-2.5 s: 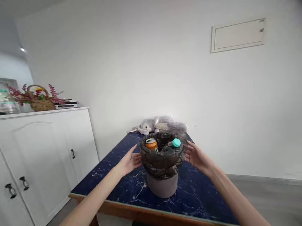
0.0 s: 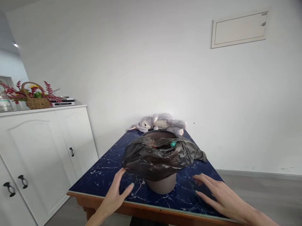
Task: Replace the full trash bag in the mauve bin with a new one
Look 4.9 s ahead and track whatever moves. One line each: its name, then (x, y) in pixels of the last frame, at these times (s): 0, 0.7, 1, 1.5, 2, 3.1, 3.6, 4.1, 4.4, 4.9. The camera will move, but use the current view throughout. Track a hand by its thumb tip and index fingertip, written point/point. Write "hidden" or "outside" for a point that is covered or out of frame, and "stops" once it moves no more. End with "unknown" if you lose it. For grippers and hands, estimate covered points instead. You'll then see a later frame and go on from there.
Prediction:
full black trash bag: (158, 156) (159, 137) (160, 135) (162, 129) (159, 129) (158, 118) (152, 110) (149, 167) (156, 176) (165, 163)
left hand: (131, 181)/(129, 169) (127, 116)/(130, 120) (137, 112)/(137, 116) (167, 112)/(164, 119) (152, 106)/(154, 117) (127, 82)/(133, 83) (64, 47)/(81, 42) (104, 109)/(105, 110) (121, 123)/(125, 123) (131, 122)/(135, 123)
right hand: (199, 192)/(192, 178) (190, 108)/(191, 117) (183, 101)/(187, 109) (169, 95)/(161, 103) (161, 118)/(160, 117) (172, 80)/(176, 79) (170, 48)/(177, 44) (159, 110)/(164, 108) (162, 122)/(168, 122) (170, 115)/(174, 117)

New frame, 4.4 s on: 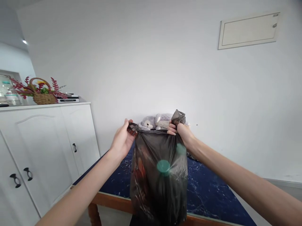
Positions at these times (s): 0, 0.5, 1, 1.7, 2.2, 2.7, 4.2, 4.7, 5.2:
full black trash bag: (159, 175) (168, 163) (167, 159) (173, 184) (173, 184) (169, 190) (166, 201) (171, 200) (172, 197)
left hand: (127, 120)/(130, 121) (136, 120)/(140, 121) (137, 119)/(142, 122) (164, 150)/(153, 127) (161, 151)/(167, 153) (161, 148)/(162, 147) (173, 178)/(146, 140) (160, 173)/(161, 165) (157, 167)/(158, 170)
right hand: (167, 121)/(173, 122) (175, 115)/(179, 118) (172, 118)/(177, 121) (150, 142)/(148, 145) (168, 137)/(167, 143) (161, 150)/(166, 160) (158, 147)/(151, 148) (158, 149)/(154, 152) (167, 166)/(165, 171)

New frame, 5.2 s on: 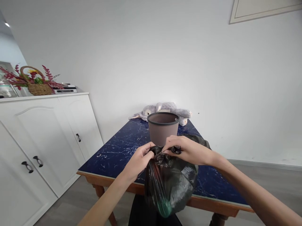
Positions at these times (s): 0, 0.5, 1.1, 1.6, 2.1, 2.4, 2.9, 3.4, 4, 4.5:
full black trash bag: (171, 181) (169, 186) (168, 189) (165, 191) (168, 192) (166, 197) (204, 162) (204, 152) (205, 157) (205, 157)
mauve bin: (163, 127) (163, 127) (163, 127) (163, 127) (163, 127) (163, 127) (163, 127) (163, 127) (163, 127) (163, 135)
left hand: (156, 153)/(157, 157) (155, 139)/(166, 149) (159, 135)/(159, 138) (144, 139)/(146, 146) (138, 142)/(140, 146) (140, 141)/(142, 147) (137, 153)/(140, 158) (139, 159)/(140, 164) (154, 137)/(152, 132) (164, 130)/(163, 124)
right hand: (166, 153)/(164, 158) (168, 145)/(161, 139) (172, 149)/(159, 143) (185, 163)/(165, 162) (184, 167)/(177, 170) (164, 171)/(162, 170) (211, 144)/(208, 144) (217, 145)/(214, 144) (217, 161)/(217, 147) (189, 183)/(182, 176)

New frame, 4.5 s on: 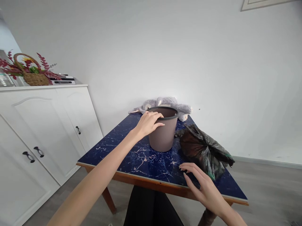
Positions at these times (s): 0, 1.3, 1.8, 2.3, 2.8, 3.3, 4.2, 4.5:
mauve bin: (162, 129) (144, 127) stops
empty black trash bag: (178, 134) (178, 134) (178, 135) (175, 135) (162, 139) (162, 136) (153, 146) (153, 156)
left hand: (164, 124)/(163, 118) (124, 133)/(129, 132) (124, 135)/(129, 137) (126, 135)/(131, 139) (127, 136)/(131, 140) (127, 136)/(131, 140) (144, 160)/(142, 155) (147, 163)/(148, 162)
right hand: (186, 177)/(180, 169) (163, 144)/(167, 141) (167, 140)/(172, 138) (167, 140)/(171, 138) (162, 164)/(162, 154) (161, 164)/(162, 154) (143, 198)/(140, 181) (164, 174)/(159, 171)

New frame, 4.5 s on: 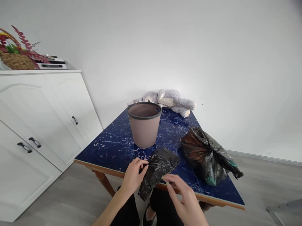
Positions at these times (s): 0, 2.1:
empty black trash bag: (158, 171) (167, 197)
left hand: (147, 165)/(148, 164) (120, 173)/(128, 168)
right hand: (167, 183)/(160, 177) (185, 199)/(180, 189)

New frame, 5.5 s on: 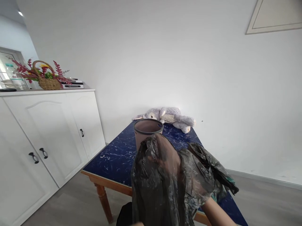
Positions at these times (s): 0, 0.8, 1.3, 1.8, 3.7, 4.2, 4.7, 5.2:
mauve bin: (148, 132) (138, 132) (153, 159) (153, 157) (158, 159) stops

